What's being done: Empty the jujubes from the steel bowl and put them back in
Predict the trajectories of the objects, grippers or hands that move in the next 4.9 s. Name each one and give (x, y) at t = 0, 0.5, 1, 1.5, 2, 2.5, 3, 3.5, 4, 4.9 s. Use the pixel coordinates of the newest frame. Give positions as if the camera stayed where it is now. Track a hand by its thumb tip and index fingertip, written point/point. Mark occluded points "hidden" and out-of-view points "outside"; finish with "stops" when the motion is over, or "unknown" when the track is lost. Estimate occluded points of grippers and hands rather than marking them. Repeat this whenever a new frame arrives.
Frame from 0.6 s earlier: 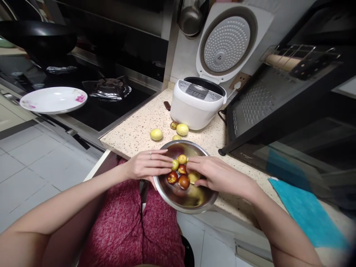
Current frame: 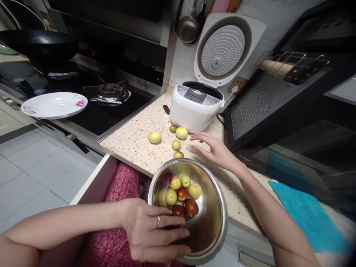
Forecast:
steel bowl: (188, 210) (193, 216) (187, 195) (185, 188) (185, 181) (186, 182) (185, 182) (186, 181) (186, 179) (191, 180)
green jujube with brown specks: (179, 156) (178, 156) (198, 147) (192, 168) (193, 171) stops
small yellow-green jujube: (176, 145) (176, 145) (176, 145) (176, 145) (176, 145) (173, 141) (179, 141) (181, 154) (183, 160) (182, 161)
left hand: outside/(188, 250) outside/(191, 262) (177, 240)/(188, 230) (165, 220)/(177, 189) (157, 204)/(175, 171) (156, 202)/(175, 171) (156, 201)/(175, 171) (157, 200)/(174, 171) (160, 198)/(174, 170) (160, 200)/(173, 172)
right hand: (195, 147)/(189, 142) (182, 161)/(173, 156) (200, 154)/(190, 147) (197, 171)/(193, 171) (195, 150)/(191, 149) (175, 145)/(169, 143) (181, 144)/(176, 139) (185, 160)/(180, 153) (188, 158)/(186, 158) (173, 129)/(169, 130)

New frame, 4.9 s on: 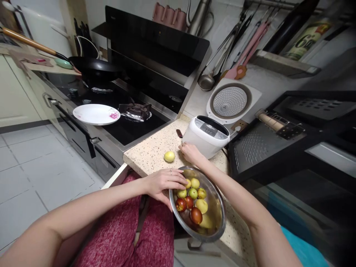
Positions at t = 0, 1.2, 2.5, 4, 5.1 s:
steel bowl: (197, 204) (203, 201) (204, 203) (202, 184) (205, 184)
small red-and-green mottled jujube: (182, 146) (206, 183) (202, 188) (202, 188) hidden
large yellow oval jujube: (194, 157) (194, 157) (193, 157) (201, 177) (200, 177)
left hand: (174, 216)/(187, 191) (172, 215)/(188, 190) (175, 214)/(191, 191) (177, 192)/(186, 173) (171, 159)/(173, 151)
right hand: (185, 151)/(181, 151) (206, 185)/(202, 186) (202, 166)/(195, 156) (201, 183)/(194, 173) (203, 177)/(195, 171)

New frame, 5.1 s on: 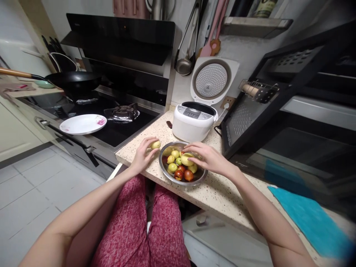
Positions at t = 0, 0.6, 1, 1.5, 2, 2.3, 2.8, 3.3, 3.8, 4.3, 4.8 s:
steel bowl: (183, 164) (183, 164) (183, 164) (183, 164) (184, 164) (186, 164) (192, 159) (194, 155) (192, 152) (198, 151) (204, 151)
large pale yellow jujube: (156, 145) (173, 166) (176, 159) (176, 157) stops
left hand: (159, 149)/(160, 141) (170, 173)/(179, 167) (168, 167)/(174, 153) (167, 166)/(175, 155) (166, 166)/(174, 154) (168, 166)/(172, 149) (179, 172)/(178, 144) (186, 173)/(186, 144) (185, 171)/(184, 143) (184, 176)/(183, 145) (184, 172)/(182, 145)
right hand: (189, 158)/(181, 155) (170, 175)/(169, 158) (175, 165)/(174, 154) (184, 156)/(183, 147) (203, 149)/(202, 155) (197, 154)/(206, 164) (206, 147)/(213, 155) (210, 143)/(218, 150) (209, 139)/(215, 144) (209, 137)/(218, 141) (217, 137)/(223, 141)

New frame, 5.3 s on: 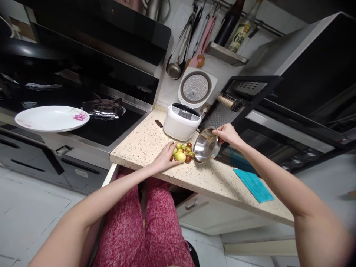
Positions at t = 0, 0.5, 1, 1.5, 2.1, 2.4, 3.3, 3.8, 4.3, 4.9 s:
steel bowl: (206, 145) (218, 152) (202, 179) (188, 190) (183, 193) (184, 192) (189, 187) (188, 187) stops
pale yellow jujube: (218, 157) (218, 157) (218, 157) (218, 157) (218, 157) (218, 157) (218, 157) (218, 157) (203, 153) (199, 154)
dark red jujube: (188, 159) (188, 159) (188, 159) (188, 159) (193, 158) (191, 159) (189, 172) (188, 173) (191, 170) (191, 170)
left hand: (182, 163)/(178, 142) (183, 164)/(179, 141) (182, 192)/(193, 174) (178, 202)/(189, 191) (170, 203)/(181, 197) (172, 204)/(182, 196) (180, 207)/(182, 193) (175, 219)/(179, 194) (173, 210)/(177, 191) (172, 207)/(176, 189)
right hand: (213, 134)/(217, 138) (230, 145)/(239, 154) (215, 166)/(222, 174) (200, 171)/(201, 178) (192, 160)/(192, 158) (190, 162)/(187, 159) (186, 174)/(187, 174) (187, 177)/(184, 175) (198, 154)/(193, 154) (196, 156)/(193, 155)

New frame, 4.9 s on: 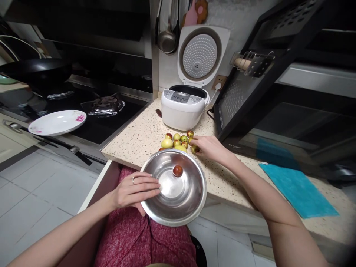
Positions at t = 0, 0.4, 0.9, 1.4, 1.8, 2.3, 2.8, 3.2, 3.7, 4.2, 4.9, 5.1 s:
pale yellow jujube: (195, 148) (185, 179) (182, 184) stops
green jujube with brown specks: (191, 141) (191, 141) (191, 141) (192, 142) (191, 145) (194, 144) (167, 171) stops
red jujube with yellow patches: hidden hidden hidden hidden hidden hidden hidden hidden hidden (188, 148) (168, 174) (169, 182)
left hand: (148, 214)/(159, 192) (149, 213)/(159, 192) (149, 215)/(159, 193) (149, 215)/(159, 193) (149, 213)/(159, 193) (150, 213)/(159, 193) (153, 212)/(161, 195) (154, 208)/(161, 194) (153, 209)/(160, 194) stops
right hand: (198, 149)/(194, 148) (190, 184)/(183, 179) (187, 188)/(183, 185) (196, 138)/(192, 139) (193, 144)/(192, 142) (194, 148)/(192, 142) (169, 177)/(165, 171) (169, 178)/(165, 171) (189, 142)/(183, 141) (191, 150)/(187, 148) (174, 177)/(166, 171) (173, 185)/(169, 183)

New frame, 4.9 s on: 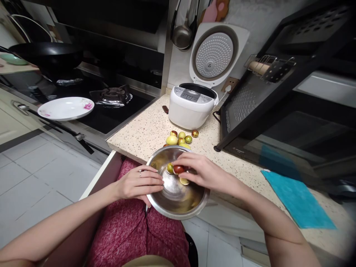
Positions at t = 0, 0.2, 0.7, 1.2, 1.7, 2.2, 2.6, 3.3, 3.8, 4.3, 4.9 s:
steel bowl: (178, 182) (178, 183) (177, 183) (178, 183) (178, 182) (177, 182) (178, 182) (177, 182) (178, 182) (186, 181) (188, 182)
small red-and-green mottled jujube: (195, 133) (195, 133) (195, 133) (195, 133) (195, 134) (195, 136) (195, 138) (178, 179) (177, 180) (184, 179) (184, 179)
red jujube with yellow patches: (179, 169) (176, 178) (176, 178) (174, 181) stops
left hand: (155, 204)/(163, 189) (156, 204)/(164, 189) (155, 202)/(163, 189) (154, 201)/(163, 189) (155, 201)/(163, 188) (155, 200)/(163, 188) (154, 200)/(163, 189) (155, 202)/(164, 191) (156, 201)/(164, 191) (161, 205)/(173, 188) (165, 152)/(171, 146)
right hand: (179, 173)/(171, 167) (176, 181)/(173, 179) (178, 180)/(174, 178) (198, 137)/(194, 131) (199, 139)/(194, 133) (196, 140)/(195, 136) (195, 141)/(191, 136) (178, 184)/(173, 178) (179, 183)/(173, 176) (194, 152)/(181, 147) (193, 151)/(183, 148)

